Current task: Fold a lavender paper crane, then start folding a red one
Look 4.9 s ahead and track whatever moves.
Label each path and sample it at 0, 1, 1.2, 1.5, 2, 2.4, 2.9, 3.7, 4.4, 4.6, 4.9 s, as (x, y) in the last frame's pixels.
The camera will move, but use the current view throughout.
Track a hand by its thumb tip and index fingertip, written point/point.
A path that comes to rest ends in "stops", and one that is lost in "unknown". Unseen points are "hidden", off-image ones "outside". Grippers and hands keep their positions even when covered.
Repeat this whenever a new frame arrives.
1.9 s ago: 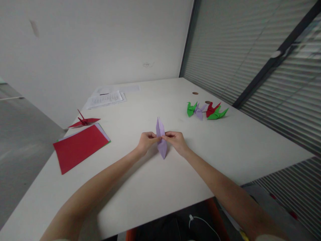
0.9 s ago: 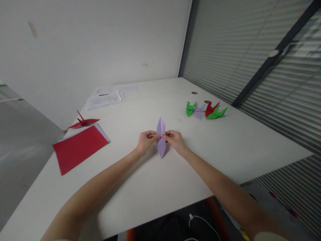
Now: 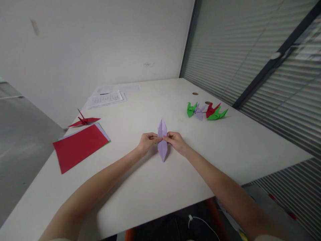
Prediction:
left hand: (163, 138)/(160, 139) (162, 134)/(158, 127) (162, 134)/(161, 130) (165, 142)/(164, 137) (162, 139)/(164, 134) (158, 145)/(162, 143) (160, 141)/(157, 144) (158, 139)/(156, 129) (159, 145)/(160, 138) (160, 144)/(160, 140) (158, 142)/(159, 140)
right hand: (162, 137)/(167, 140) (162, 140)/(160, 139) (165, 137)/(163, 137) (165, 134)/(164, 135) (167, 136)/(164, 134) (163, 145)/(160, 144) (162, 140)/(163, 141) (162, 138)/(165, 139) (163, 145)/(162, 143) stops

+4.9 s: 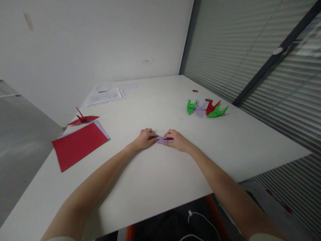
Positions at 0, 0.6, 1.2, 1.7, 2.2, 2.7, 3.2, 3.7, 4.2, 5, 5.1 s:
left hand: (158, 140)/(159, 138) (159, 144)/(160, 138) (158, 142)/(160, 134) (160, 141)/(162, 138) (160, 139)/(163, 137) (161, 144)/(165, 142) (162, 145)/(166, 141) (163, 143)/(166, 140) (163, 147)/(164, 147) (166, 150)/(169, 145) (166, 150)/(168, 145)
right hand: (163, 144)/(162, 141) (165, 144)/(163, 141) (165, 143)/(162, 137) (165, 143)/(162, 138) (165, 143)/(163, 138) (164, 143)/(163, 138) (164, 142)/(163, 137) (159, 153)/(162, 139) (160, 154)/(163, 138) (160, 157)/(165, 139) (160, 157)/(165, 139)

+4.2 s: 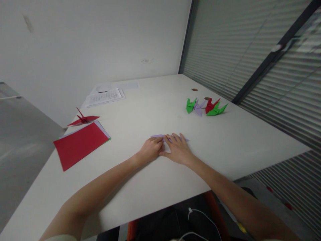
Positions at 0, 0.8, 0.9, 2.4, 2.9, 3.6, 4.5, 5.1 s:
lavender origami crane: (164, 137) (164, 136) (164, 136) (165, 148) (164, 147) (160, 142) (164, 146) (164, 137)
left hand: (163, 145)/(164, 145) (166, 148)/(168, 143) (166, 149)/(168, 143) (162, 141)/(166, 135) (163, 142)/(164, 137) (163, 138)/(159, 126) (160, 148)/(165, 146) (162, 141)/(161, 143)
right hand: (160, 152)/(163, 137) (161, 156)/(164, 138) (160, 156)/(165, 138) (164, 152)/(164, 146) (166, 145)/(163, 143) (167, 144)/(162, 131) (167, 147)/(164, 145) (166, 141)/(166, 142)

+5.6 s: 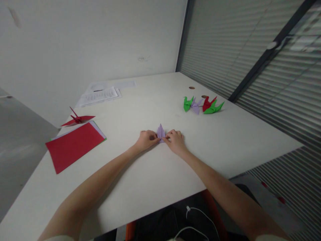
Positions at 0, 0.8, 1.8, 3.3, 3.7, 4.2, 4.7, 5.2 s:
lavender origami crane: (161, 134) (161, 135) (161, 134) (156, 135) (156, 132) (158, 138) (157, 139) (159, 133)
left hand: (160, 139)/(156, 142) (160, 139)/(161, 137) (162, 143)/(162, 143) (160, 142)/(156, 125) (159, 138)/(153, 124) (158, 137)/(159, 133) (157, 138)/(157, 135) (156, 138)/(156, 125)
right hand: (163, 137)/(165, 139) (162, 135)/(166, 139) (162, 135)/(167, 138) (159, 138)/(161, 135) (159, 136)/(162, 134) (162, 143)/(161, 143) (159, 138)/(160, 134) (161, 131)/(162, 132)

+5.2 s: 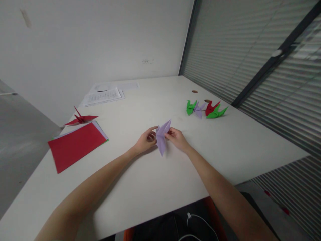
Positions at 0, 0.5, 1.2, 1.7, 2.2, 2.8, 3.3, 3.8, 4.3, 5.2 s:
lavender origami crane: (161, 136) (158, 132) (161, 130) (161, 129) (163, 129) (159, 131) (160, 130) (159, 133) (158, 135) (158, 136)
left hand: (158, 141)/(159, 127) (160, 138)/(157, 129) (159, 134)/(158, 134) (161, 136)/(160, 136) (161, 136)/(162, 136) (159, 136)/(158, 134) (159, 134)/(156, 128) (160, 136)/(157, 137) (159, 134)/(158, 131) (161, 138)/(161, 136)
right hand: (163, 134)/(165, 135) (161, 137)/(161, 128) (162, 134)/(166, 133) (160, 134)/(161, 133) (160, 134)/(163, 132) (161, 134)/(161, 135) (162, 133)/(164, 123) (160, 135)/(161, 134) (159, 136)/(161, 136) (163, 138)/(162, 133)

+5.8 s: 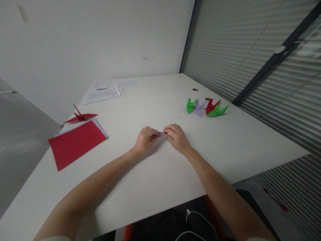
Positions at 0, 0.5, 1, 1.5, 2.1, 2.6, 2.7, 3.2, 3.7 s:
lavender origami crane: (158, 135) (159, 136) (160, 134) (159, 136) (159, 137) (161, 141) (160, 141) (163, 138) (164, 130)
left hand: (161, 136)/(160, 136) (162, 136)/(160, 135) (161, 133)/(161, 135) (160, 132)/(160, 133) (160, 131)/(161, 134) (163, 134)/(163, 138) (163, 134)/(163, 138) (166, 142)/(166, 144) (162, 135)/(160, 132)
right hand: (162, 134)/(162, 135) (163, 134)/(163, 134) (161, 133)/(164, 130) (162, 131)/(163, 132) (161, 131)/(163, 127) (162, 130)/(162, 130) (162, 130)/(162, 131) (167, 128)/(168, 129) (171, 124)/(175, 121)

